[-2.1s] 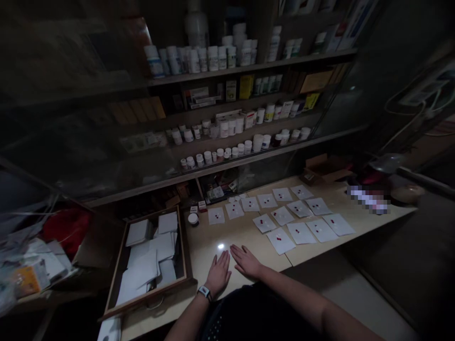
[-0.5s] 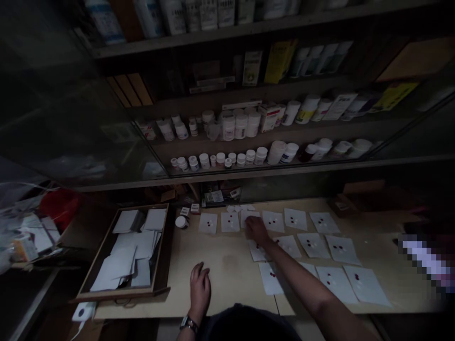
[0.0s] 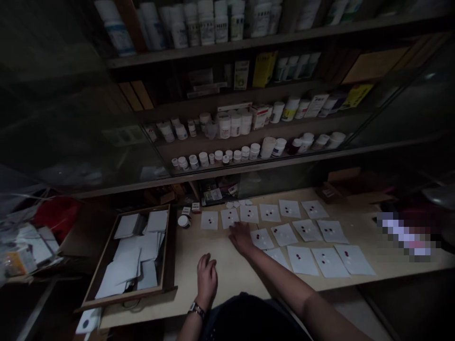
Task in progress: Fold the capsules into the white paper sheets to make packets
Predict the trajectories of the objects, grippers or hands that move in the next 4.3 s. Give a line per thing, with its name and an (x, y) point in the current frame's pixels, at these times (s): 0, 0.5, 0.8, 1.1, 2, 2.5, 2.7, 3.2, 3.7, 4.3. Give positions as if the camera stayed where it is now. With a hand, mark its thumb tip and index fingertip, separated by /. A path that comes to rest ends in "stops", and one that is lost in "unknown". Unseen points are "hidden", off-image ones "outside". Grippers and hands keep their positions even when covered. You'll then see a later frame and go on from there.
white paper sheet with capsules: (230, 218) (222, 252) (215, 261) stops
left hand: (211, 266)/(216, 263) (213, 275)/(219, 269) (216, 288)/(219, 272) (215, 291)/(218, 273) (215, 291)/(217, 274) (214, 290)/(217, 272) (212, 282)/(214, 273) (211, 281)/(213, 279) (212, 281)/(213, 280) (214, 276)/(215, 274)
right hand: (231, 236)/(230, 228) (228, 274)/(226, 263) (222, 286)/(221, 275) (218, 277)/(218, 273) (213, 271)/(213, 263) (221, 270)/(219, 267) (222, 271)/(220, 268) (214, 274)/(209, 265) (223, 274)/(219, 268) (225, 274)/(221, 272)

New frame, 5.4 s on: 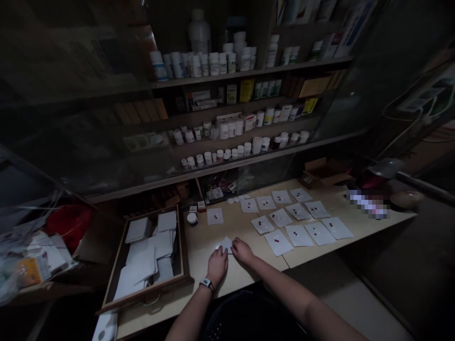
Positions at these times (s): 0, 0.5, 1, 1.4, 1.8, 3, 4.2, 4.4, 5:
left hand: (225, 258)/(227, 249) (227, 259)/(226, 248) (228, 260)/(225, 248) (227, 261)/(225, 249) (227, 262)/(225, 249) (231, 263)/(229, 250) (229, 267)/(230, 250) (228, 269)/(230, 253) (227, 263)/(230, 259)
right hand: (232, 247)/(233, 249) (232, 245)/(232, 245) (233, 251)/(229, 240) (233, 252)/(228, 240) (234, 253)/(229, 241) (233, 256)/(228, 245) (232, 259)/(226, 247) stops

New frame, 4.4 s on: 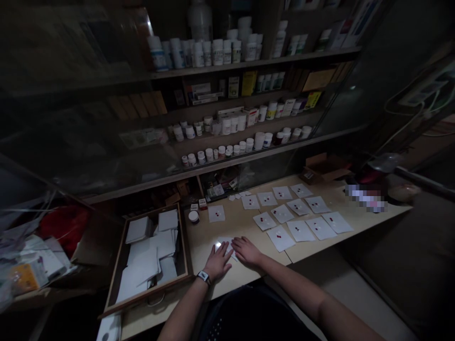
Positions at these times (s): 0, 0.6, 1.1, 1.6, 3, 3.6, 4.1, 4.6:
left hand: (231, 267)/(233, 251) (230, 261)/(232, 257) (231, 258)/(232, 260) (232, 253)/(234, 248) (234, 263)/(235, 249) (234, 260)/(234, 246) (232, 251)/(234, 245) (232, 247)/(234, 244)
right hand: (236, 255)/(229, 246) (237, 255)/(229, 248) (238, 257)/(230, 249) (236, 250)/(235, 252) (238, 248)/(234, 248) (241, 260)/(234, 249) (235, 242)/(233, 242) (234, 240)/(232, 237)

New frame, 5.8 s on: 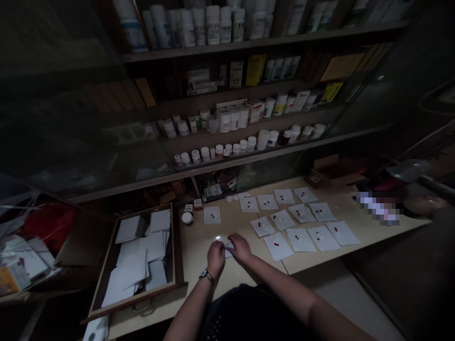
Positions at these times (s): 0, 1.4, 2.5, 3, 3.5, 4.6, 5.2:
left hand: (222, 248)/(226, 249) (220, 268)/(228, 256) (225, 264)/(227, 256) (228, 264)/(227, 256) (227, 264)/(227, 258) (227, 268)/(228, 255) (228, 272)/(227, 254)
right hand: (230, 248)/(228, 240) (229, 251)/(224, 249) (226, 248)/(224, 248) (224, 248)/(223, 247) (224, 243)/(223, 241) (225, 242)/(222, 244) (227, 255)/(227, 256)

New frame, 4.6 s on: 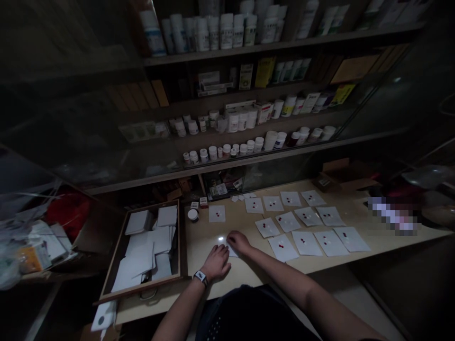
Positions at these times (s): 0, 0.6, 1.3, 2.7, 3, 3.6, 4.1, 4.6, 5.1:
left hand: (231, 266)/(232, 253) (231, 270)/(231, 253) (229, 271)/(231, 252) (234, 272)/(234, 254) (235, 275)/(233, 256) (240, 276)/(237, 253) (242, 274)/(237, 253) (241, 272)/(236, 251) (238, 271)/(234, 251)
right hand: (229, 241)/(226, 242) (231, 253)/(230, 255) (236, 262)/(228, 253) (233, 262)/(228, 246) (237, 260)/(231, 245) (236, 242)/(233, 242) (233, 242)/(230, 244) (234, 243)/(231, 244) (233, 246)/(234, 249)

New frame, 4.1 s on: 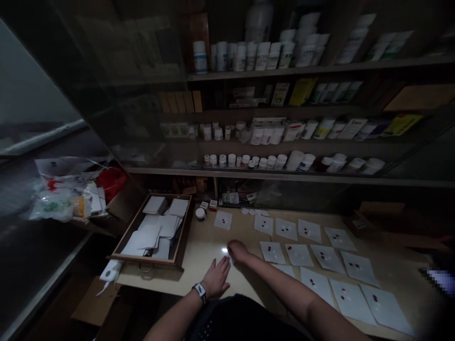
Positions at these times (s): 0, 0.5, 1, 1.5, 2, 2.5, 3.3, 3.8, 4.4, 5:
left hand: (231, 286)/(232, 263) (231, 283)/(231, 261) (229, 281)/(230, 261) (229, 281)/(231, 260) (226, 278)/(231, 260) (231, 275)/(231, 259) (234, 278)/(232, 259) (235, 278)/(232, 258) (231, 271)/(231, 261) (233, 272)/(233, 258)
right hand: (231, 252)/(228, 253) (232, 253)/(229, 253) (231, 255)/(231, 259) (230, 259)/(230, 261) (235, 269)/(228, 259) (239, 269)/(232, 259) (236, 262)/(234, 251) (237, 253)/(234, 251) stops

